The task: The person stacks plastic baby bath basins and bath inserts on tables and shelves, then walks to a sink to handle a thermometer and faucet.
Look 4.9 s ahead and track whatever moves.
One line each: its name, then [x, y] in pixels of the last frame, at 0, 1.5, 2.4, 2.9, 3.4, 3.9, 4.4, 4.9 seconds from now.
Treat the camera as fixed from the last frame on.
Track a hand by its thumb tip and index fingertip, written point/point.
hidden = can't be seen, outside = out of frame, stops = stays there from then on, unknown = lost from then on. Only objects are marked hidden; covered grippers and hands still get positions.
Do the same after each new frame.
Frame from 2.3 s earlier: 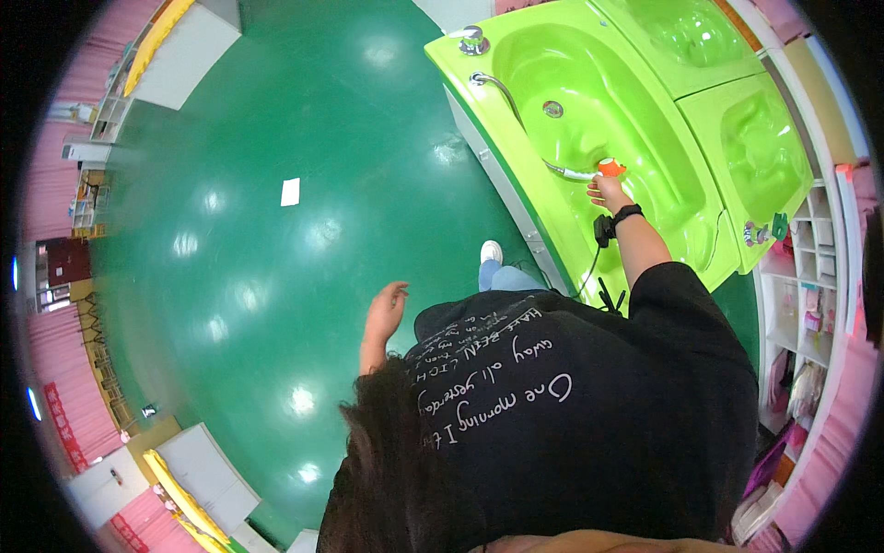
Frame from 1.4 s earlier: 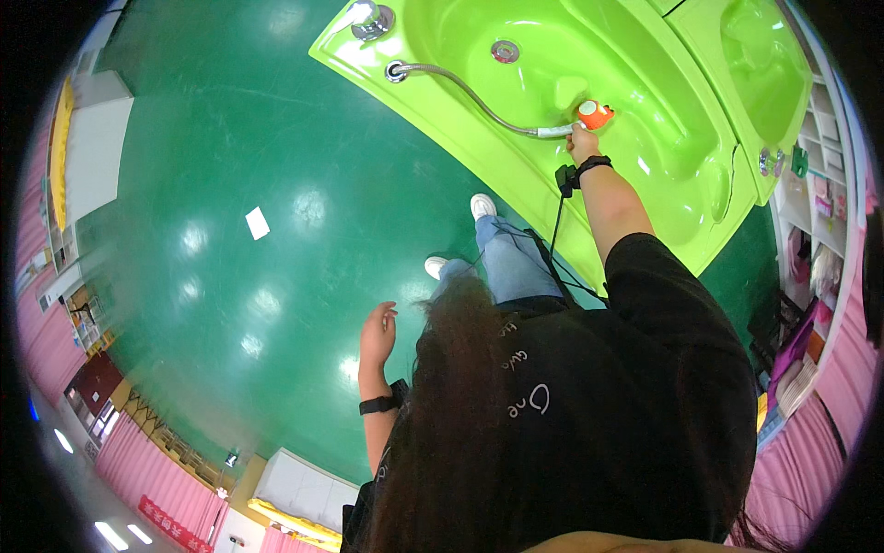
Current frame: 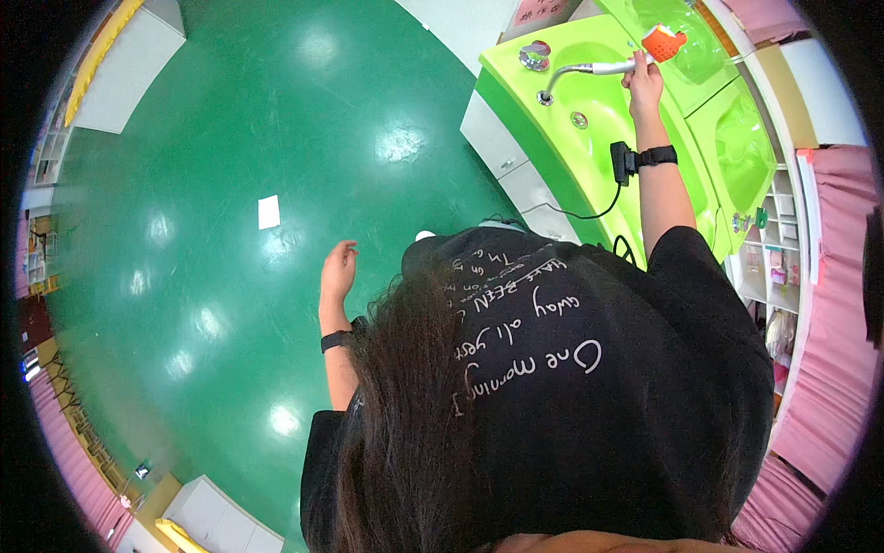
orange cartoon shower head with hose: [660, 46] [614, 67] [614, 67] [614, 67] [614, 67] hidden hidden hidden
left hand: [350, 255]/[352, 245] [260, 333]/[259, 326] [173, 217]/[178, 211] [138, 123]/[143, 120] [159, 32]/[163, 30] outside outside outside
right hand: [637, 53]/[629, 56] [509, 96]/[520, 95] [422, 74]/[415, 88] outside outside outside unknown

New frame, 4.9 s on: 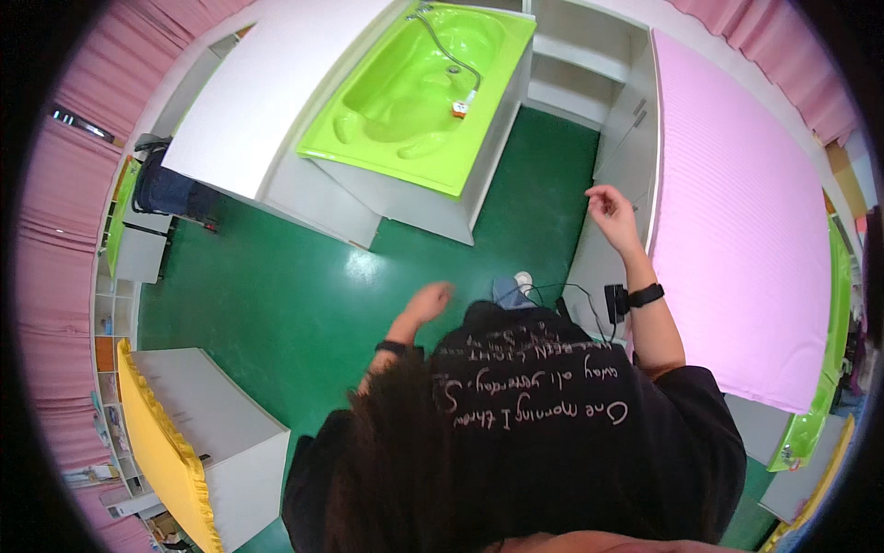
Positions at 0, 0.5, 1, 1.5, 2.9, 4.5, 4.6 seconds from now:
orange cartoon shower head with hose: [460, 108] [460, 108] [460, 108] [460, 108] [466, 124] outside outside
left hand: [446, 295]/[450, 290] [479, 157]/[487, 155] [479, 114]/[483, 114] [484, 109]/[487, 112] [492, 114]/[492, 112] [505, 144]/[504, 144] [508, 150]/[507, 151]
right hand: [593, 208]/[590, 196] [635, 174]/[634, 164] [615, 96]/[612, 92] [477, 69]/[475, 71] [485, 110]/[484, 111] outside outside

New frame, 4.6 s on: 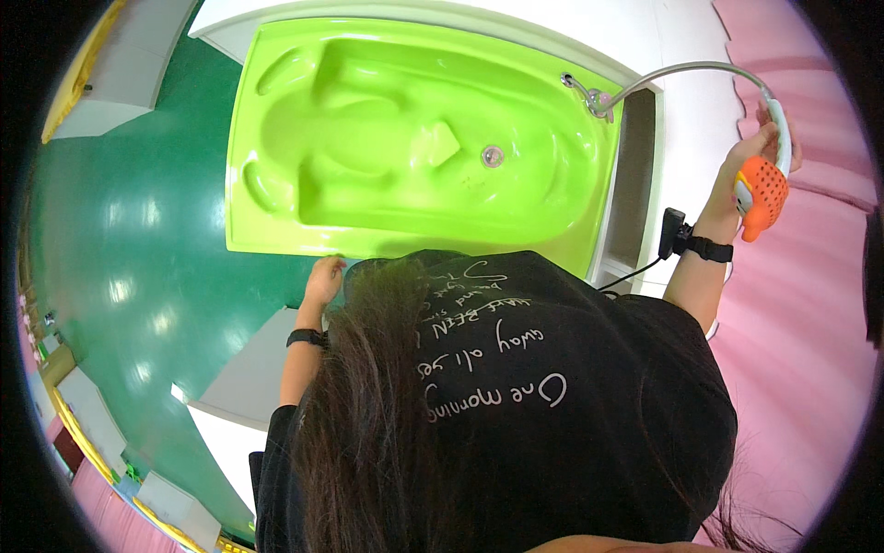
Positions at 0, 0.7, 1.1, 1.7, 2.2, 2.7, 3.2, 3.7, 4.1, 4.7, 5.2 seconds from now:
orange cartoon shower head with hose: [761, 191] [637, 89] [612, 79] [594, 74] [565, 78] stops
pink padded table mat: [323, 522] [323, 522] [323, 522] [323, 522] [323, 522] [323, 522] [323, 522] [323, 522] [323, 522] [323, 522] [332, 506]
left hand: [332, 275]/[337, 272] [331, 314]/[333, 313] [338, 321]/[335, 322] [352, 322]/[353, 316] [322, 308]/[324, 301] [261, 306]/[264, 300] [219, 329]/[220, 322] [170, 358]/[171, 352] [162, 404]/[160, 401] [256, 408]/[268, 399] [248, 414]/[263, 402]
right hand: [779, 126]/[786, 124] [615, 71]/[618, 65] [587, 77]/[588, 76] [577, 90]/[586, 80] [523, 130]/[522, 125] [391, 124]/[392, 121] [255, 158]/[257, 159] [154, 246]/[157, 246] [139, 330]/[142, 329] [159, 379]/[159, 376] [188, 424]/[192, 424]

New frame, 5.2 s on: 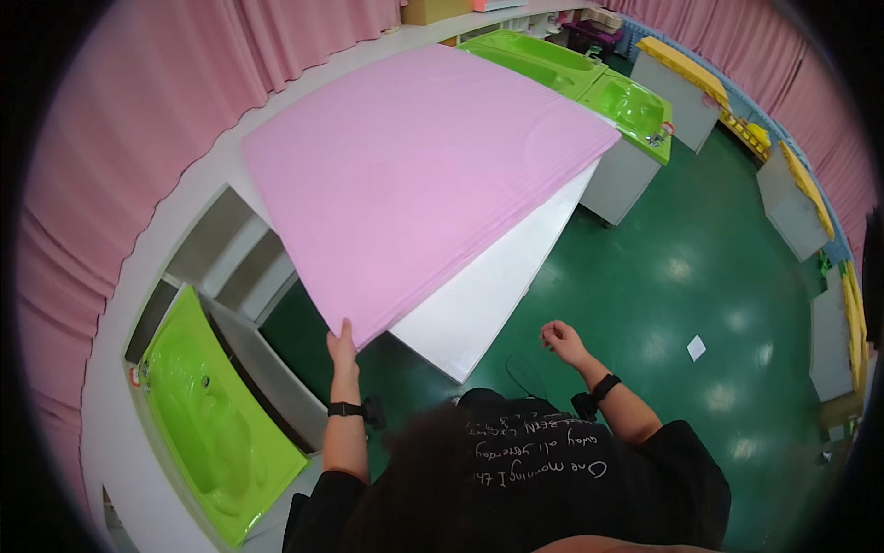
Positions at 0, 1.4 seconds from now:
pink padded table mat: [407, 173] [454, 185]
left hand: [345, 318]/[341, 320] [442, 359]/[433, 361]
right hand: [545, 333]/[543, 331] [530, 260]/[548, 243]

